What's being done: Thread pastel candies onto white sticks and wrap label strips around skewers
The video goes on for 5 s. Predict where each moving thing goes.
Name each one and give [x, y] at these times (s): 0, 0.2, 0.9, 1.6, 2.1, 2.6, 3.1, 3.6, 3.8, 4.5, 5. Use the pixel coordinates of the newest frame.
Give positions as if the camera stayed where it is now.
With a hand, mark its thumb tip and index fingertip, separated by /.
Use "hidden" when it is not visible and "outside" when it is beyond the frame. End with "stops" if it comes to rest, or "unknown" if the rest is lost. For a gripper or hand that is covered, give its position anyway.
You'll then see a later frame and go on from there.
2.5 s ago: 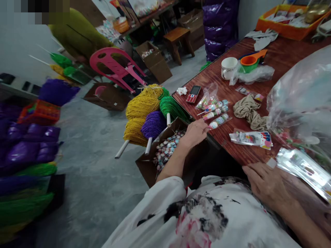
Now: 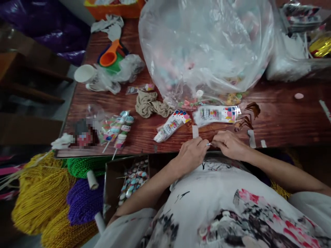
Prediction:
wrapped pastel candy skewer: [208, 145] [209, 145] [218, 146] [213, 144] [218, 140] [212, 142] [219, 141] [218, 141] [218, 141] [222, 143] [221, 153]
gold twist tie: hidden hidden hidden [251, 123] [219, 133] [216, 135] [219, 134] [220, 133] [221, 132] [226, 137] [225, 142]
left hand: [206, 147]/[206, 149] [211, 147]/[208, 152] [216, 148]/[216, 153] [222, 134]/[220, 136] [221, 136]/[223, 141] [217, 132]/[216, 140] [224, 139]/[224, 141] [223, 133]/[223, 137] [223, 133]/[222, 137] [227, 138]/[226, 143] [231, 145]/[227, 150]
right hand: [215, 142]/[216, 148] [217, 143]/[214, 143] [229, 140]/[228, 144] [254, 125]/[253, 126] [223, 134]/[219, 135] [220, 140]/[222, 138] [224, 141]/[222, 142] [231, 136]/[231, 138] [228, 138]/[227, 138] [226, 141]/[227, 145] [229, 146]/[229, 148]

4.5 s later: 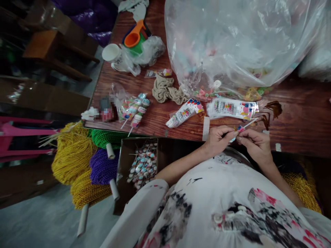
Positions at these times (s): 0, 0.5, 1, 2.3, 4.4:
wrapped pastel candy skewer: [234, 137] [230, 147] [225, 161] hidden hidden
gold twist tie: [238, 132] [237, 137] [241, 153] hidden hidden
left hand: [240, 133]/[237, 138] [243, 141]/[238, 146] [241, 166]/[236, 165] [246, 127]/[247, 107] [167, 120]/[169, 122]
right hand: [238, 137]/[238, 141] [240, 142]/[240, 144] [248, 164]/[238, 165] unknown

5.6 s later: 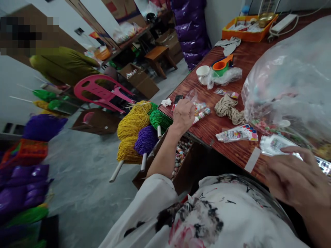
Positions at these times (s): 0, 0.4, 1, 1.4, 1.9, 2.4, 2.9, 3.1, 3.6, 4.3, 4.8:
wrapped pastel candy skewer: [198, 107] [292, 156] [311, 168] [301, 186] [290, 186] [288, 184] [269, 187] [282, 188] [290, 184] [286, 180] [282, 182]
left hand: [195, 107]/[196, 111] [303, 164]/[310, 146] [318, 175]/[303, 170] [316, 178]/[308, 182] [312, 181]/[299, 179] [303, 198]/[286, 194] [299, 196]/[282, 193] [292, 201]/[278, 199] [312, 187]/[300, 189] [306, 177]/[297, 180] [303, 180]/[294, 181]
right hand: [261, 164]/[261, 160] [283, 162]/[282, 153] [306, 174]/[311, 163] [316, 176]/[317, 177] [317, 184]/[329, 177] [303, 188]/[302, 197] [299, 197]/[287, 192] [296, 197]/[288, 200] outside outside outside

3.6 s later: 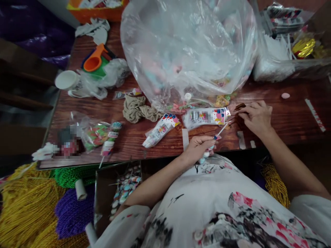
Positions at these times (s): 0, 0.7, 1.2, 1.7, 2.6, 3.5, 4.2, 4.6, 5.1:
wrapped pastel candy skewer: [208, 149] [203, 149] [203, 152] [203, 147] [207, 144] [213, 145] [200, 175] [197, 176] [196, 178]
gold twist tie: hidden hidden [244, 114] [235, 121] [209, 135] [216, 140] [217, 164] [215, 169] [213, 180]
left hand: [217, 141]/[217, 145] [210, 138]/[211, 142] [210, 141]/[211, 144] [212, 134]/[211, 138] [213, 136]/[215, 139] [218, 142]/[214, 151] [217, 181]/[216, 179] [213, 193]/[209, 186] [208, 193]/[206, 186]
right hand: [241, 112]/[240, 113] [245, 116]/[241, 117] [247, 114]/[244, 115] [241, 121]/[237, 118] [216, 137]/[205, 137] [217, 141]/[218, 141] [231, 178]/[222, 177] [224, 181]/[217, 182] [225, 182]/[215, 183]

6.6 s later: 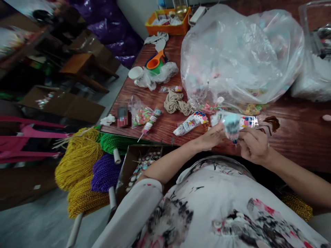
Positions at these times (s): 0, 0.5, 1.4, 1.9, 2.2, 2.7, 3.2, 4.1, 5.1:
wrapped pastel candy skewer: [232, 128] [226, 130] hidden hidden hidden hidden hidden hidden hidden
wrapped pink, white and green candy skewer: [151, 122] [151, 122] [150, 121] [189, 127] [226, 133] [231, 136] [229, 140] [222, 153] [225, 149]
left hand: [238, 134]/[239, 134] [226, 137]/[229, 133] [149, 138]/[142, 133] unknown
right hand: [240, 140]/[235, 142] [232, 130]/[233, 132] [208, 154]/[207, 155] [204, 143]/[196, 133] [221, 139]/[221, 132] [238, 133]/[237, 132] [235, 131]/[233, 132] [239, 143]/[230, 144] [235, 149]/[231, 151]

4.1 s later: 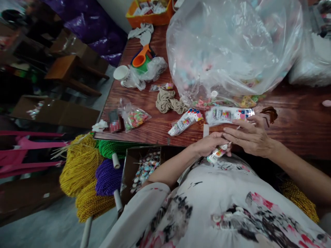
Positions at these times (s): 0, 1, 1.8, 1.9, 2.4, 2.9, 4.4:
wrapped pink, white and green candy skewer: [218, 152] [225, 146] [226, 146] [226, 146] [238, 146] [227, 143] [233, 141]
gold twist tie: hidden hidden [254, 128] [253, 128] [246, 137] [236, 137] [239, 137]
left hand: [233, 143]/[228, 147] [227, 151]/[223, 154] [232, 139]/[232, 139] [235, 141]/[234, 140] [247, 141]/[246, 140] [237, 136]/[233, 138] [242, 139]/[239, 143]
right hand: [235, 139]/[226, 141] [232, 146]/[228, 148] [259, 134]/[257, 135] [258, 135]/[255, 137] [252, 139]/[250, 142] [240, 143]/[241, 146] [239, 141]/[239, 142]

